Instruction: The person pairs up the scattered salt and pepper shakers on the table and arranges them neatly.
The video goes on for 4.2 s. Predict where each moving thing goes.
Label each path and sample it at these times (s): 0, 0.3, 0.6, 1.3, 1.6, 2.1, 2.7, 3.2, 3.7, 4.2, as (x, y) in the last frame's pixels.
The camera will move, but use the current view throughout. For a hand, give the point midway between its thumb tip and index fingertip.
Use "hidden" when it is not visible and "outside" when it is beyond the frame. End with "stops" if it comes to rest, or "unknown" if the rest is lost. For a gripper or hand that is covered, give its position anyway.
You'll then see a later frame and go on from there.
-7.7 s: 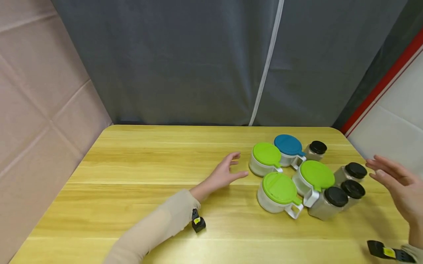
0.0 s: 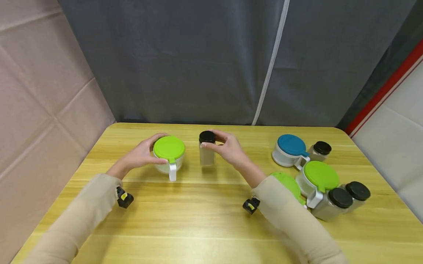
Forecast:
white seasoning pot with green lid: hidden (173, 156) (174, 157) (175, 156) (176, 156) (178, 153) (181, 150) stops

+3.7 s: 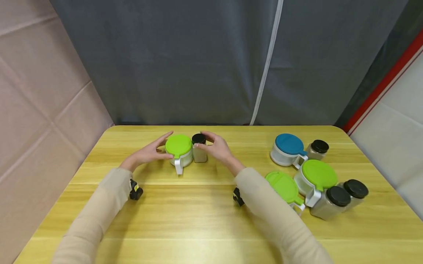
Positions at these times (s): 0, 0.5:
left hand: (171, 143) (170, 133)

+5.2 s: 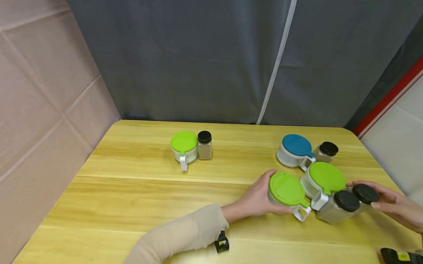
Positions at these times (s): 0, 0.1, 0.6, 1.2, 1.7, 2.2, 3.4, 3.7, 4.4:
white seasoning pot with green lid: (286, 194) (286, 194) (287, 194) (287, 194) (281, 199) (270, 203) (224, 191) (219, 189) (219, 186)
glass shaker with black cap: (363, 198) (363, 198) (363, 198) (364, 198) (363, 196) (372, 195) (378, 178) (380, 172) (327, 163)
left hand: (285, 190) (286, 190) (288, 190) (289, 192) (283, 195) (271, 199) (225, 188) (219, 186) (218, 182)
right hand: (361, 191) (362, 191) (362, 191) (362, 192) (365, 190) (381, 186) unknown

